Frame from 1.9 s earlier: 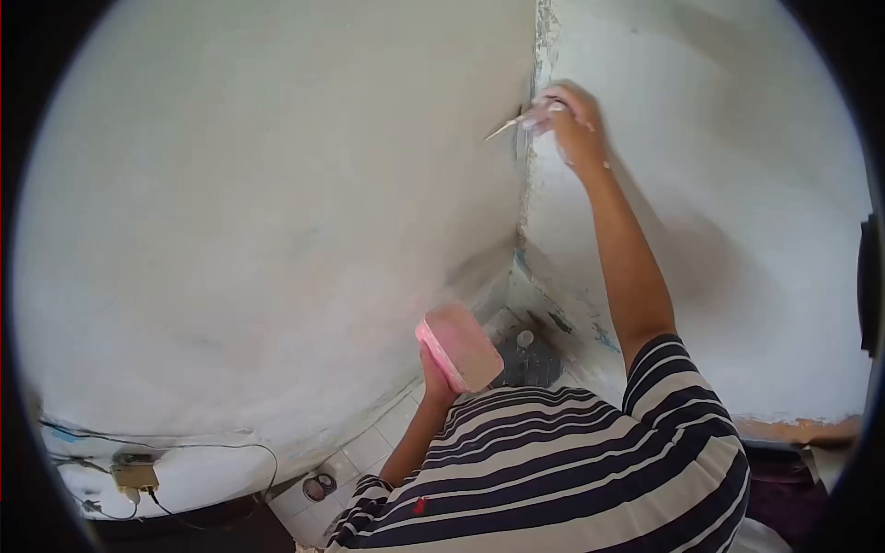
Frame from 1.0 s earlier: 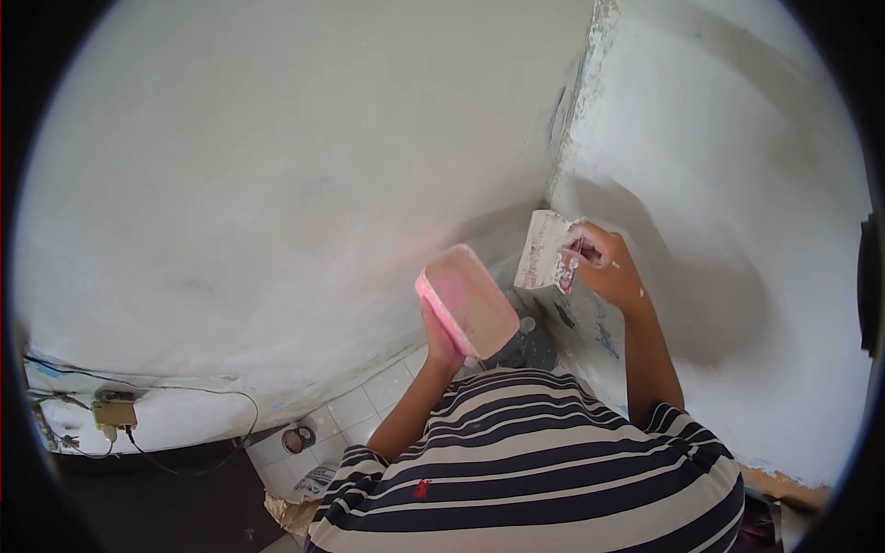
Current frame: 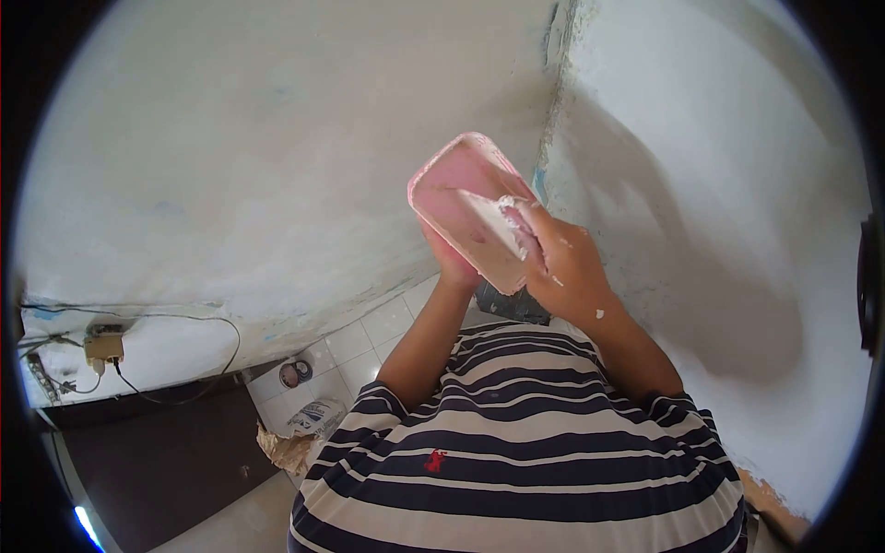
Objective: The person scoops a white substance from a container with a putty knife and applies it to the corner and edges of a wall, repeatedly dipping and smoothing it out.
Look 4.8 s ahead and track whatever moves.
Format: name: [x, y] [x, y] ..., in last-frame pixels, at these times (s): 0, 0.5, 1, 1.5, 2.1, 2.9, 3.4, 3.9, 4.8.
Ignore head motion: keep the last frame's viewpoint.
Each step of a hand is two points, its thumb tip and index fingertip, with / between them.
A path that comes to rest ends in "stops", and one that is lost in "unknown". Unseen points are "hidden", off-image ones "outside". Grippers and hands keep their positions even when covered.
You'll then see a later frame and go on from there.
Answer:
pink plastic container: [473, 210] [500, 242] [494, 256] [471, 252] [459, 220] [469, 241] [472, 237] [470, 228] [478, 232]
wide putty knife: [495, 223] [503, 251] [496, 261] [478, 249] [481, 224] [465, 236] [459, 240] [472, 225] [478, 215]
left hand: [417, 213]/[458, 181] [454, 235]/[495, 208] [451, 236]/[503, 218] [419, 220]/[475, 217] [417, 202]/[468, 195] [434, 222]/[486, 222] [432, 215]/[484, 211] [427, 212]/[482, 205] [430, 213]/[485, 203]
right hand: [526, 238]/[510, 204] [528, 256]/[518, 227] [517, 266]/[509, 236] [492, 246]/[486, 224] [501, 226]/[508, 205] [479, 245]/[481, 218] [474, 245]/[481, 221] [489, 235]/[491, 216] [490, 217]/[492, 196]

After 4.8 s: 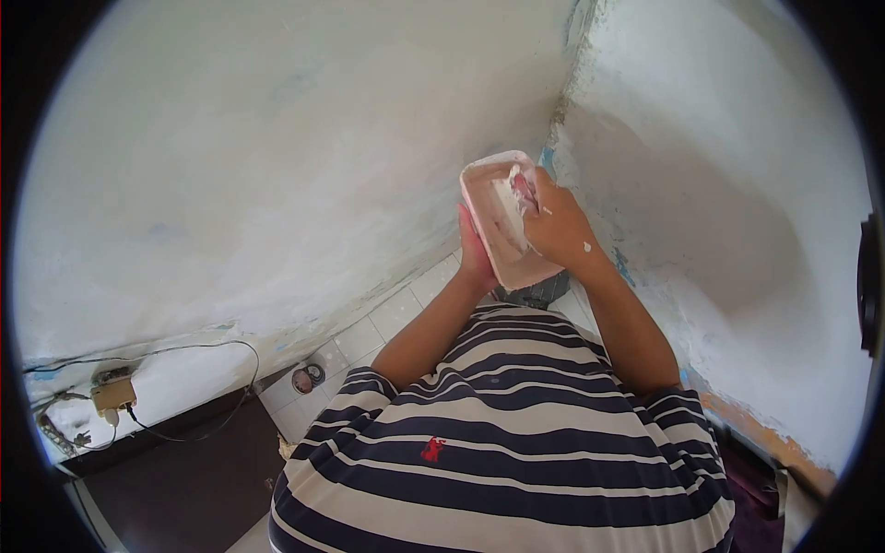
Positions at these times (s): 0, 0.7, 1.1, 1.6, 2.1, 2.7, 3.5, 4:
pink plastic container: [509, 220] [497, 225] [486, 238] [475, 239] [478, 243] [477, 240] [479, 233] [480, 229]
wide putty knife: [514, 203] [580, 149] [571, 65] [599, 12] [564, 73] [564, 35] [597, 43] [605, 19]
left hand: [458, 203]/[513, 189] [448, 211]/[497, 198] [439, 216]/[493, 208] [428, 217]/[480, 208] [432, 219]/[484, 210] [429, 220]/[478, 206] unknown
right hand: [527, 205]/[526, 183] [601, 159]/[601, 150] [586, 58]/[600, 63] outside/[627, 1] [572, 78]/[573, 64] [569, 37]/[582, 28] [604, 42]/[618, 30] [614, 23]/[627, 18]

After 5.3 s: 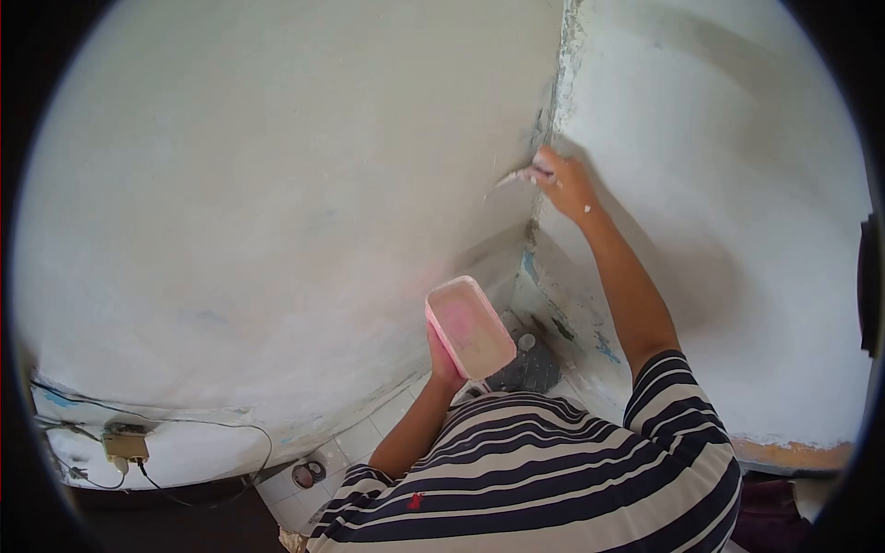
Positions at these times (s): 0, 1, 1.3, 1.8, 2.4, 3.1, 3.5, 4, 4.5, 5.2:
wide putty knife: [519, 176] [520, 218] [550, 137] [525, 156] [528, 143] [534, 181] [558, 96] [543, 108] [523, 140] [574, 78]
right hand: [528, 172]/[540, 165] [532, 220]/[533, 211] [565, 162]/[570, 154] [540, 161]/[547, 152] [540, 153]/[547, 141] [548, 181]/[560, 174] [581, 102]/[584, 93] [554, 107]/[567, 99] [538, 131]/[553, 123] [585, 82]/[592, 81]

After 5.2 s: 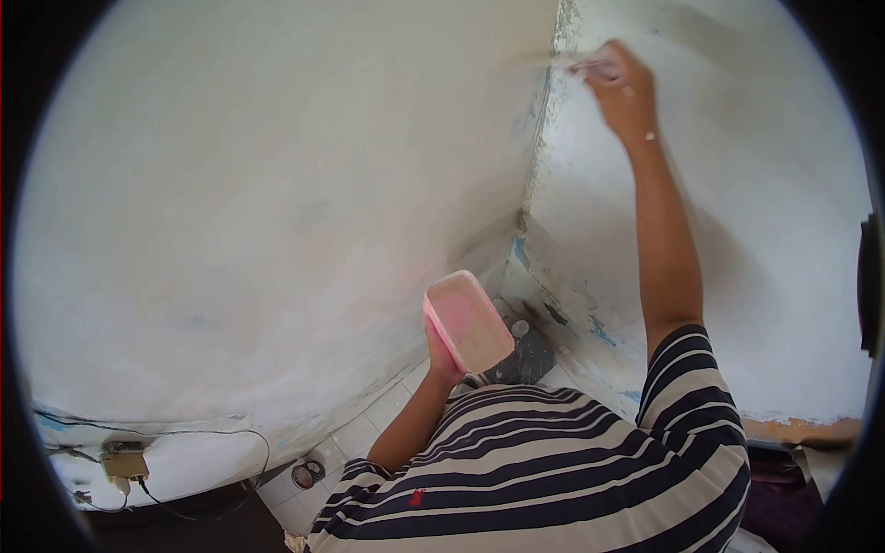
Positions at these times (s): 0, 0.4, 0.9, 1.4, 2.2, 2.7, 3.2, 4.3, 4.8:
wide putty knife: [571, 62] [525, 158] [542, 140] [563, 93] [506, 154] [507, 195] [559, 131] [525, 146] [532, 184]
right hand: [582, 67]/[589, 65] [534, 158]/[540, 147] [558, 140]/[561, 127] [576, 101]/[581, 88] [523, 145]/[534, 137] [522, 189]/[531, 182] [571, 144]/[574, 130] [533, 150]/[543, 142] [543, 179]/[554, 174]

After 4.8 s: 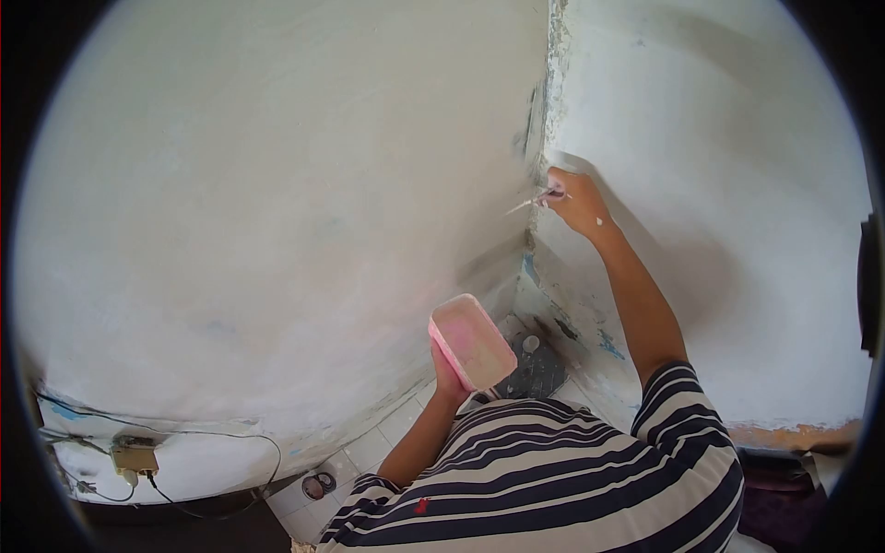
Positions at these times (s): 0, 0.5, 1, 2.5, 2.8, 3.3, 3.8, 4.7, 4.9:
wide putty knife: [534, 200] [562, 113] [554, 85] [535, 186] [535, 94] [525, 111] [519, 94] [527, 111] [510, 77]
right hand: [544, 195]/[554, 191] [574, 118]/[576, 103] [563, 91]/[573, 84] [544, 182]/[556, 168] [555, 84]/[570, 75] [544, 102]/[562, 90] [548, 87]/[550, 77] [543, 102]/[558, 87] [526, 69]/[544, 61]

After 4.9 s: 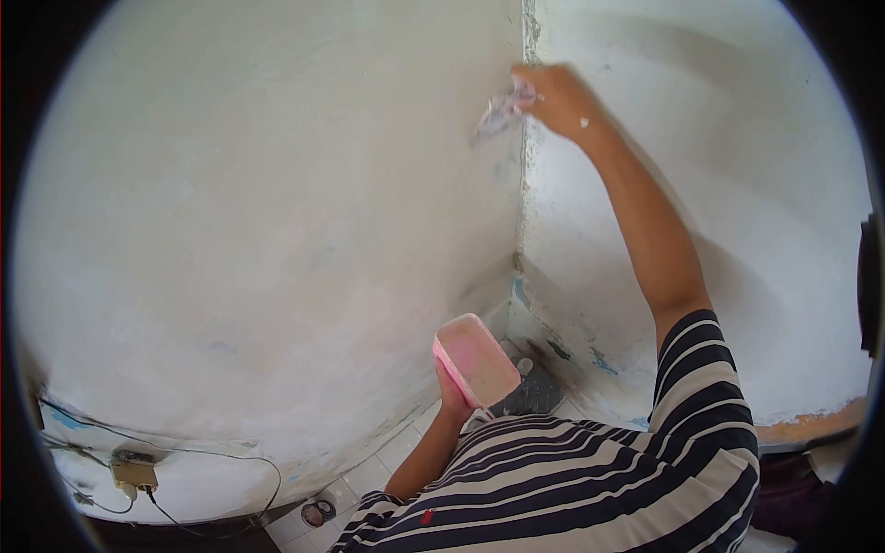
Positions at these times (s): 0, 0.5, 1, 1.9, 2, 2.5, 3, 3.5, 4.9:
wide putty knife: [502, 113] [507, 222] [555, 51] [530, 236] [519, 251] [534, 116] [504, 159] [517, 223] [541, 259]
right hand: [517, 105]/[532, 98] [513, 218]/[514, 205] [575, 57]/[589, 48] [537, 234]/[543, 220] [524, 248]/[528, 236] [558, 127]/[572, 119] [517, 152]/[522, 139] [524, 218]/[530, 208] [565, 269]/[567, 244]

